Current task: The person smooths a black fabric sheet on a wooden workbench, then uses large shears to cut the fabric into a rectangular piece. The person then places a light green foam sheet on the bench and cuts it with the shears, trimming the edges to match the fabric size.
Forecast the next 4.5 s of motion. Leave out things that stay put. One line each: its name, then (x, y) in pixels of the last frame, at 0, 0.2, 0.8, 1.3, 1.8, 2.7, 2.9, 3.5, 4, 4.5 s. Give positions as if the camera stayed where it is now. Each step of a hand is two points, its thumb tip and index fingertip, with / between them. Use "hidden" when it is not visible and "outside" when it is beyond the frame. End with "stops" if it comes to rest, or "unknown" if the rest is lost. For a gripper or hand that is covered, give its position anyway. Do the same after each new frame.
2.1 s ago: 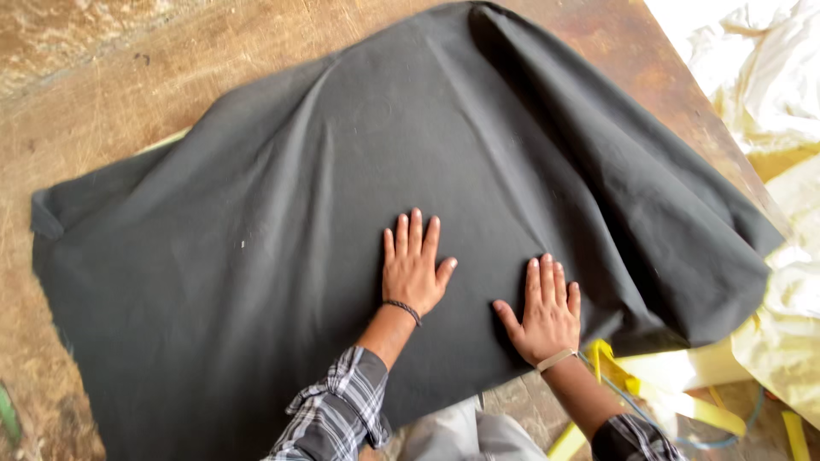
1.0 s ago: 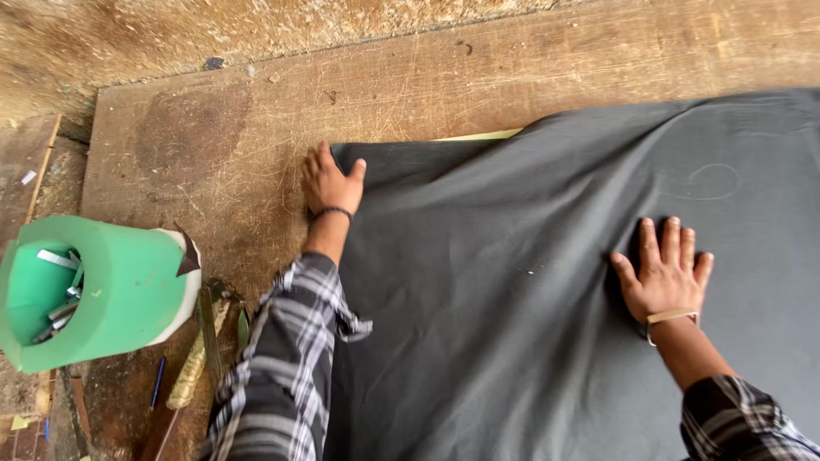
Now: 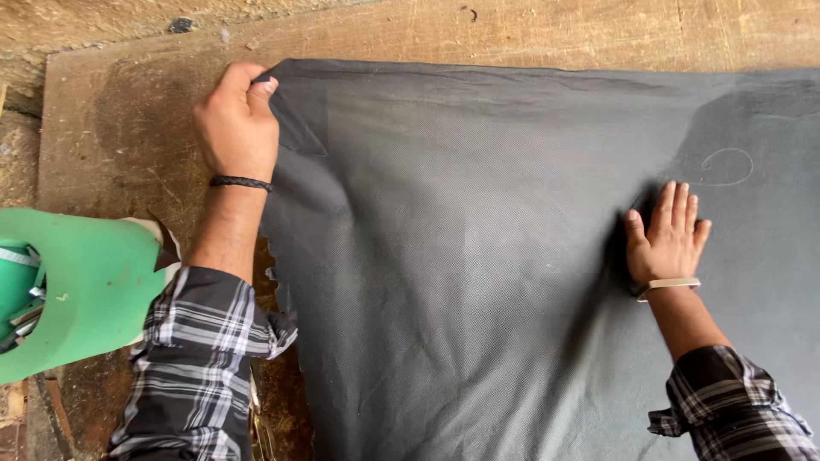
black fabric sheet with foam backing: (551, 262) (554, 265) (540, 225) (534, 257) (527, 263) (563, 276) stops
left hand: (267, 84)/(265, 80) (281, 97)/(271, 91) (308, 130)/(297, 132) (304, 143)/(279, 132) (329, 317)/(305, 307) outside outside/(393, 424) (510, 459)/(501, 411) (529, 392)/(532, 349) (416, 173)/(399, 134)
right hand: (626, 213)/(671, 182) (583, 212)/(634, 174) (337, 185)/(348, 133) (382, 260)/(382, 216) (361, 389)/(354, 333) outside outside/(534, 445) outside/(730, 429) (559, 367)/(586, 320) (449, 166)/(470, 120)

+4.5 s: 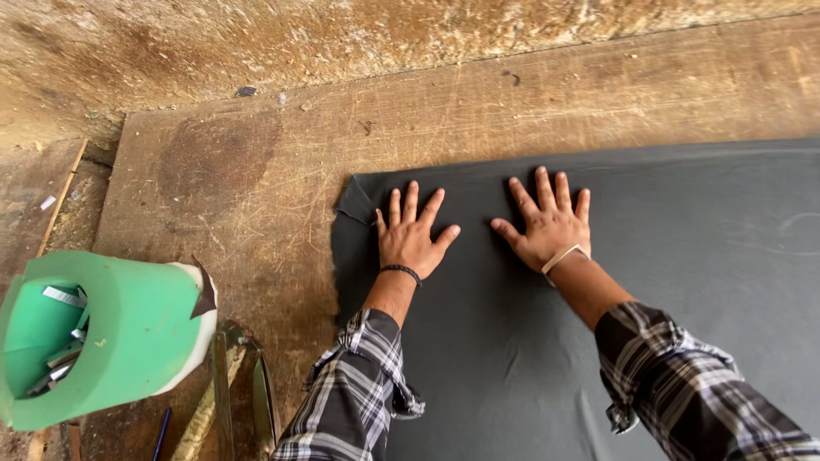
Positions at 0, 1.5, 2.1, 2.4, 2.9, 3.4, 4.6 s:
black fabric sheet with foam backing: (589, 314) (589, 314) (589, 314) (589, 314) (589, 314) (589, 314) outside
large metal shears: (264, 407) (264, 407) (264, 407) (264, 407) (264, 407) (272, 422) outside
left hand: (457, 229)/(440, 190) (671, 395)/(624, 346) outside outside outside outside/(258, 454) outside
right hand: (493, 223)/(515, 177) outside outside outside outside/(365, 414) outside outside

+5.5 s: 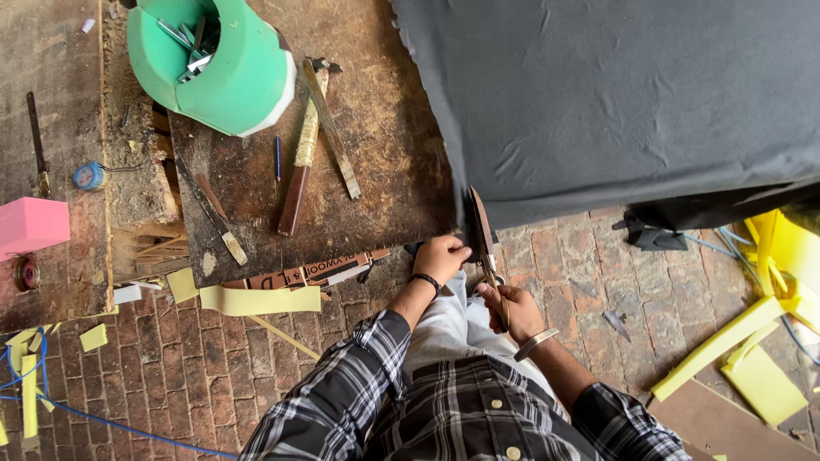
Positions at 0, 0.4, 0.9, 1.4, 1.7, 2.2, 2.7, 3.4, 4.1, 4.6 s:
black fabric sheet with foam backing: (615, 96) (607, 78) (618, 46) (596, 14) (593, 10) (610, 10) outside (659, 28) (659, 28) outside
large metal shears: (491, 262) (481, 230) (469, 169) (471, 164) (469, 151) (444, 34) outside (607, 145) outside outside
narrow black fabric strip: hidden hidden hidden hidden hidden (417, 46) (416, 22) (501, 69) (796, 290) (711, 329)
left hand: (468, 250)/(462, 253) (463, 254)/(457, 253) (443, 260)/(440, 255) (449, 133)/(438, 88) (438, 124)/(438, 126) (433, 141)/(435, 140) (432, 136)/(433, 141) (553, 184)/(554, 174) outside outside
right hand: (482, 286)/(489, 307) (472, 253)/(481, 276) (460, 187)/(465, 210) (466, 185)/(473, 207) (465, 171)/(472, 193) (435, 47)/(443, 78) outside (582, 179)/(574, 193) outside outside

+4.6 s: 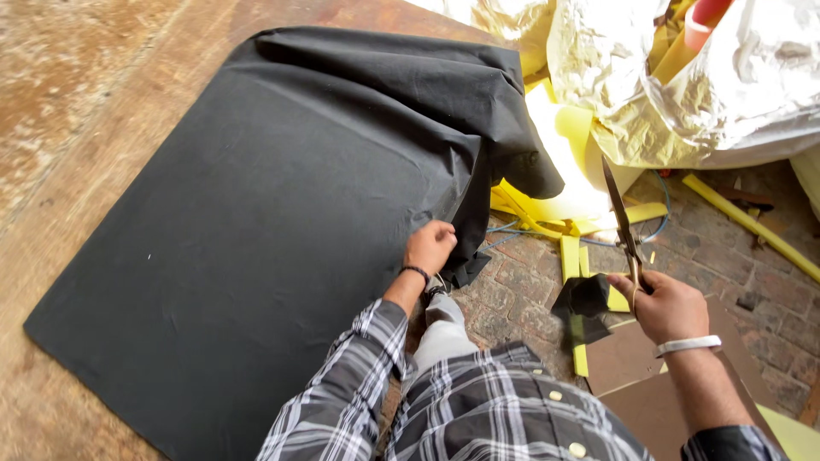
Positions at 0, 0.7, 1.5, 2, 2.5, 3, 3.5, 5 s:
black fabric sheet with foam backing: (243, 243) (250, 270) stops
large metal shears: (629, 243) (488, 187) (489, 185) (484, 184) (483, 178) (459, 169) (454, 168) (315, 100)
left hand: (452, 236)/(450, 228) (434, 179)/(432, 158) (432, 186)/(429, 162) (439, 196)/(428, 166) (440, 197)/(423, 168) (445, 199)/(423, 174) (444, 119)/(413, 113) (290, 131)/(263, 124)
right hand: (610, 280)/(629, 284) (509, 185)/(519, 214) (504, 203)/(527, 217) (501, 202)/(527, 211) (498, 197)/(523, 204) (477, 191)/(499, 190) (455, 184)/(477, 185) (318, 118)/(345, 118)

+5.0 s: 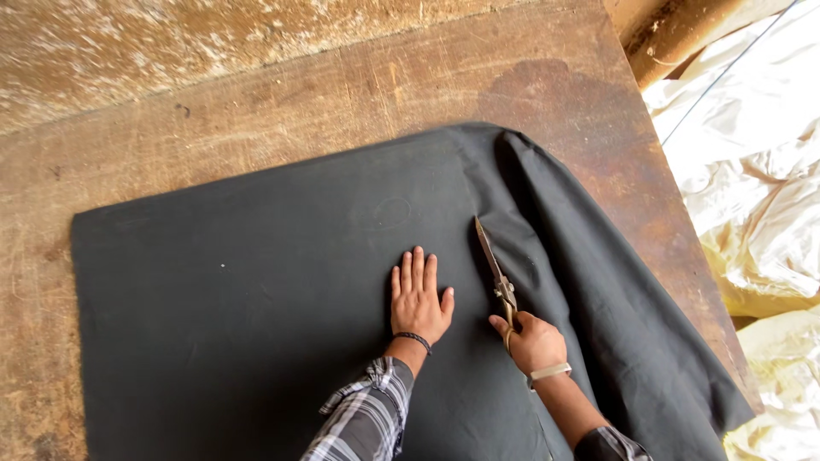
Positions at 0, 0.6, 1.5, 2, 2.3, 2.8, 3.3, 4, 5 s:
black fabric sheet with foam backing: (288, 320) (288, 320) (288, 320) (288, 320) (352, 362) (399, 344) (396, 328) (354, 329) (298, 359)
large metal shears: (502, 284) (479, 210) (606, 276) (692, 368) (668, 416) (597, 452) outside outside outside
large crumpled black fabric remnant: (615, 314) (615, 314) (622, 325) (697, 355) (642, 348) stops
left hand: (448, 289)/(429, 254) (449, 288)/(429, 254) (448, 289)/(429, 254) outside outside outside outside outside outside
right hand: (488, 316)/(512, 333) (463, 242)/(489, 254) (600, 313)/(625, 318) (699, 410)/(714, 405) outside/(714, 451) outside/(656, 458) outside outside outside

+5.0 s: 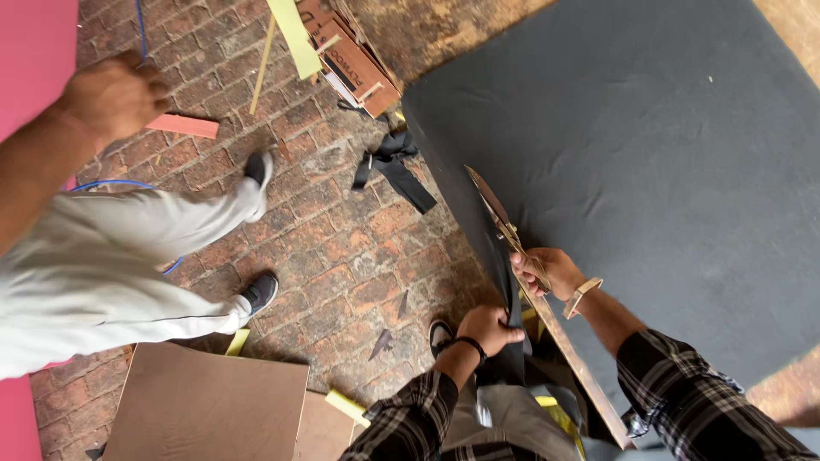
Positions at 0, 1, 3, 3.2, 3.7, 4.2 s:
black fabric sheet with foam backing: (634, 186) (634, 129) outside outside (719, 209) (654, 229)
large metal shears: (507, 232) (472, 185) hidden (504, 329) (450, 317) (421, 288)
left hand: (522, 337)/(508, 328) (435, 153)/(424, 104) outside (498, 16)/(508, 46) (461, 202)/(463, 193) (481, 195)/(473, 198)
right hand: (514, 255)/(523, 274) (478, 204)/(488, 223) unknown

